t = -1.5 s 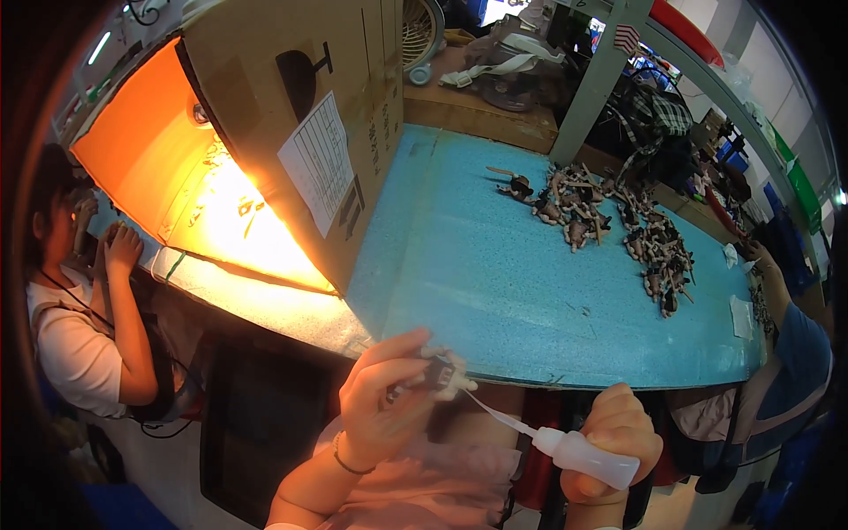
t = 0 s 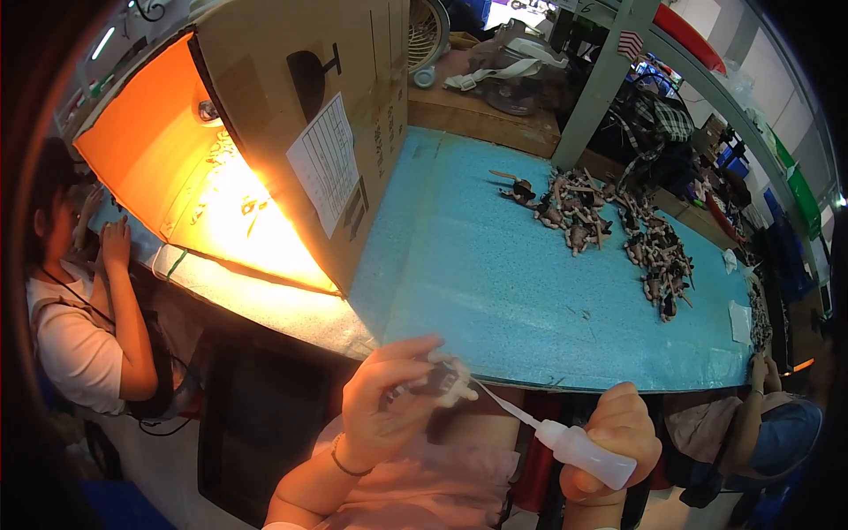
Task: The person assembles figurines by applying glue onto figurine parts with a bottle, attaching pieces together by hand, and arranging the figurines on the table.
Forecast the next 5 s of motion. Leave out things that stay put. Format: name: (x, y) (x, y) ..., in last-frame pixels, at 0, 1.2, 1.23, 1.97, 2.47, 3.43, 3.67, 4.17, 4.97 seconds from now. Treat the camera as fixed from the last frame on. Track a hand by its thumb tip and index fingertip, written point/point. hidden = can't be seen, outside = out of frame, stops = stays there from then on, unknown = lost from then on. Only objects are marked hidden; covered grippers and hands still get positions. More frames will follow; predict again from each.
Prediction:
white plastic glue bottle: (586, 454) (515, 257) stops
brown and beige figurine with sword: (439, 382) (254, 374) (249, 375) (269, 374) (363, 388) (379, 390) (394, 383) (444, 410) (459, 395)
small beige figurine piece: hidden hidden hidden hidden (370, 363) (389, 367) (396, 366) (440, 383) hidden
left hand: (442, 396)/(421, 367) (262, 385)/(243, 365) (254, 386)/(235, 367) (273, 387)/(266, 361) (358, 417)/(356, 379) (395, 399)/(371, 375) (404, 395)/(383, 367) (412, 385)/(419, 371) (460, 440)/(424, 367)
right hand: (563, 507)/(598, 439) (326, 321)/(318, 305) (306, 311)/(299, 300) (278, 316)/(274, 303) (391, 379)/(380, 362) (413, 404)/(408, 377) (409, 401)/(411, 363) (440, 448)/(444, 369) (453, 431)/(447, 360)

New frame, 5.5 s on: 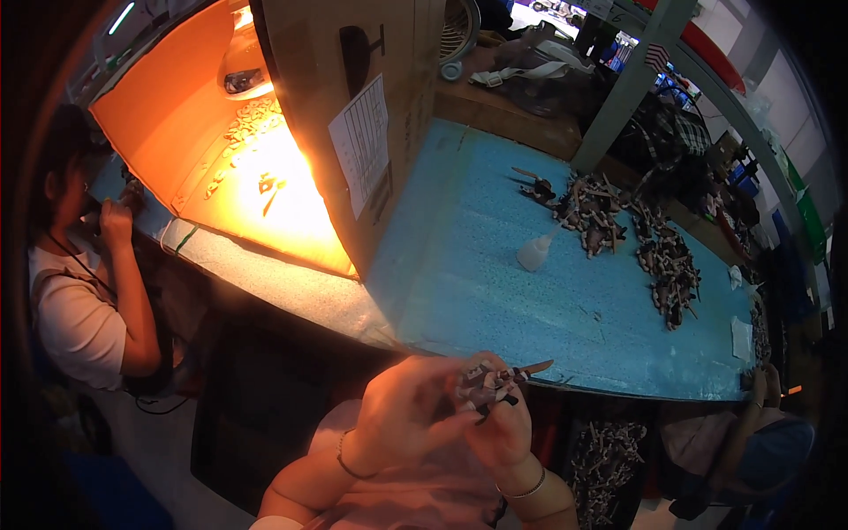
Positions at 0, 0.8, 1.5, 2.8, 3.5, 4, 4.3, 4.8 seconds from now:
brown and beige figurine with sword: (485, 387) (493, 392) (493, 423) hidden hidden hidden hidden hidden
brown and beige figurine with sword: hidden hidden hidden hidden hidden (657, 267) (610, 286) (458, 320)
left hand: (475, 417)/(458, 361) (483, 434)/(458, 353) (459, 440)/(456, 354) (494, 369)/(511, 342) (493, 372)/(505, 351) (500, 372)/(514, 352) (515, 366)/(533, 332) (463, 332)/(459, 308)
right hand: (496, 409)/(473, 355) (493, 418)/(501, 362) (465, 462)/(509, 391) (627, 479)/(629, 472) (656, 271)/(665, 263) (666, 270)/(670, 263) (631, 286)/(634, 283) (532, 272)/(557, 248)

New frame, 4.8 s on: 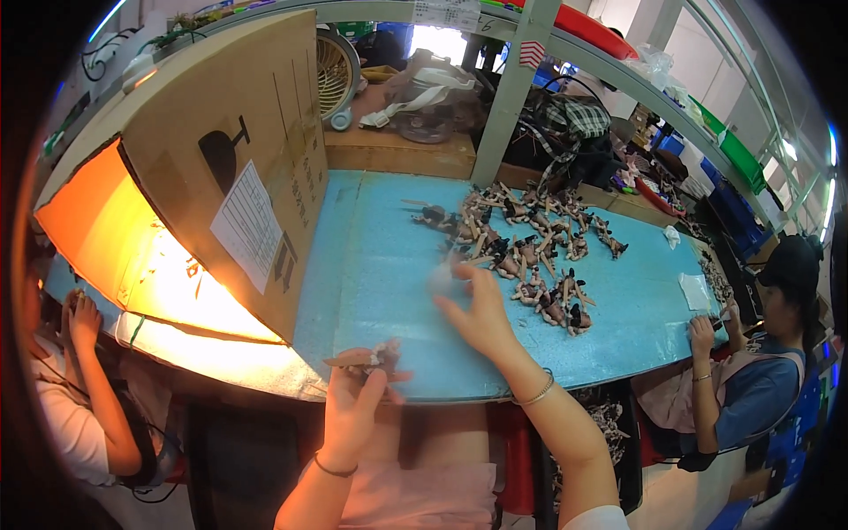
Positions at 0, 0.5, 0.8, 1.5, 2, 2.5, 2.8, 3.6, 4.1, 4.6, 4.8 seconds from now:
white plastic glue bottle: (444, 280) (488, 349) (554, 406) (522, 447) (531, 455) (527, 447) (527, 448) (521, 438) (420, 302) (376, 297) (376, 297)
brown and beige figurine with sword: (376, 363) (380, 390) (390, 398) (397, 407) (394, 407) (389, 408) (385, 407) (384, 410) (311, 415) (224, 418) (213, 426)
left hand: (382, 373)/(375, 351) (384, 400)/(361, 377) (394, 409)/(371, 407) (399, 415)/(376, 418) (394, 415)/(369, 413) (389, 417)/(364, 405) (395, 421)/(361, 402) (394, 425)/(360, 405) (330, 431)/(297, 408) (230, 425)/(220, 411) (209, 436)/(204, 415)
right hand: (443, 298)/(463, 270) (480, 366)/(492, 349) (555, 423)/(560, 384) (509, 492)/(534, 435) (525, 488)/(543, 445) (520, 503)/(540, 438) (518, 502)/(540, 436) (517, 490)/(539, 420) (419, 306)/(424, 293) (342, 382)/(350, 368) (247, 320)/(253, 313)

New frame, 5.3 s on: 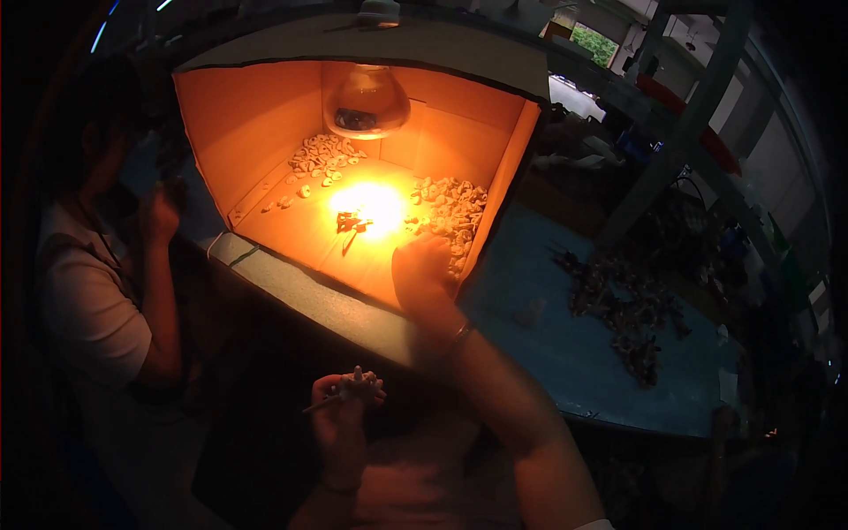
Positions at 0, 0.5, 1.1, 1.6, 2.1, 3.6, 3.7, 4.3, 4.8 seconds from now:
brown and beige figurine with sword: (356, 388) (425, 386) (508, 406) (524, 408) (513, 406) (560, 410) (560, 411) (561, 428) (617, 454)
small beige figurine piece: hidden hidden (514, 390) (535, 396) (527, 389) hidden hidden (570, 406) hidden
left hand: (354, 395)/(346, 375) (409, 396)/(405, 375) (495, 419)/(494, 395) (518, 424)/(505, 397) (510, 416)/(500, 396) (546, 436)/(539, 376) (545, 437)/(538, 377) (547, 439)/(570, 398) (574, 430)/(596, 406)
right hand: (410, 253)/(419, 252) (451, 358)/(455, 344) (529, 406)/(533, 387) (550, 409)/(557, 398) (532, 419)/(545, 394) (575, 426)/(544, 388) (574, 427)/(545, 389) (553, 447)/(582, 416) (606, 463)/(629, 441)

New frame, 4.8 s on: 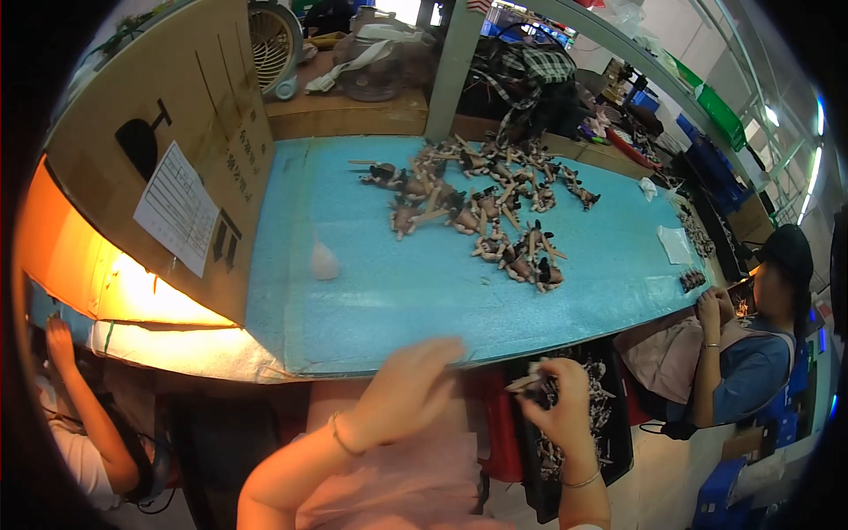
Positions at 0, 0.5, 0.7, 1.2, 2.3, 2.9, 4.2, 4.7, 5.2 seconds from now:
white plastic glue bottle: (323, 261) (323, 261) (323, 261) (323, 261) (443, 315) (442, 443) (443, 451) (442, 438) (424, 436)
brown and beige figurine with sword: hidden hidden (506, 296) (398, 326) (292, 366) (316, 380) (302, 377) (300, 378) (301, 383)
left hand: (445, 386)/(460, 349) (523, 275)/(515, 249) (504, 310)/(503, 279) (394, 345)/(387, 331) (303, 375)/(266, 357) (324, 385)/(290, 398) (320, 391)/(279, 379) (318, 399)/(271, 382) (318, 401)/(271, 384)
right hand: (528, 399)/(546, 367) (584, 384)/(600, 366) (571, 322)/(582, 306) (386, 285)/(376, 266) (436, 330)/(446, 300) (441, 500)/(475, 410) (452, 509)/(477, 420) (457, 497)/(481, 404) (444, 496)/(472, 400)

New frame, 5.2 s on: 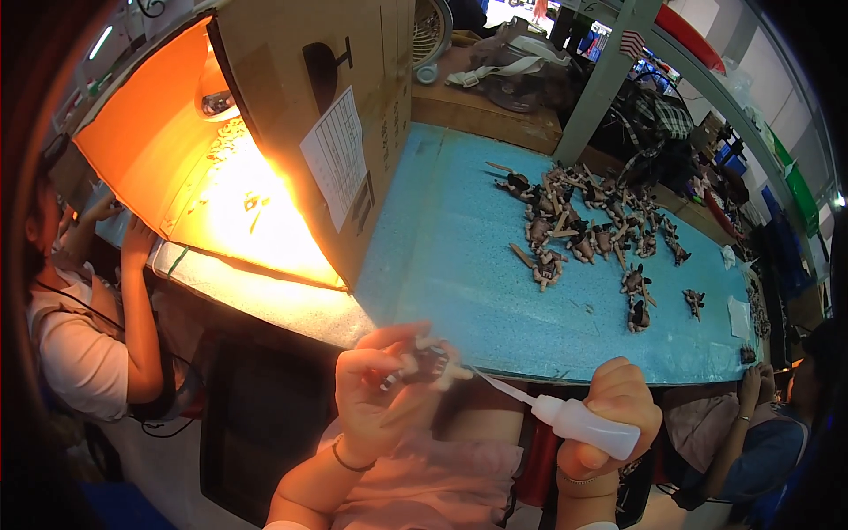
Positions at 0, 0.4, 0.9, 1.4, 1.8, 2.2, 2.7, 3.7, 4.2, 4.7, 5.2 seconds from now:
white plastic glue bottle: (587, 425) (562, 312) (470, 248) (474, 254) stops
brown and beige figurine with sword: (424, 364) (376, 351) (315, 369) (274, 365) (240, 377) (255, 371) (399, 373) (440, 391) (440, 390) (425, 379) (473, 383)
small beige figurine piece: hidden hidden hidden hidden hidden hidden (459, 342) (452, 374) (439, 368) (438, 361) (479, 358)
left hand: (432, 385)/(396, 359) (393, 373)/(353, 348) (329, 386)/(305, 358) (280, 379)/(263, 357) (236, 387)/(222, 370) (238, 379)/(235, 360) (377, 387)/(374, 352) (425, 410)/(415, 376) (426, 403)/(400, 367) (430, 390)/(398, 371) (445, 402)/(436, 370)
right hand: (567, 485)/(597, 406) (557, 328)/(569, 307) (461, 257)/(474, 241) (439, 330)/(448, 309) (307, 238)/(313, 231) (293, 300)/(282, 292) (457, 356)/(451, 321) (478, 394)/(475, 379) (469, 389)/(471, 371) (457, 392)/(460, 373) (466, 410)/(488, 351)

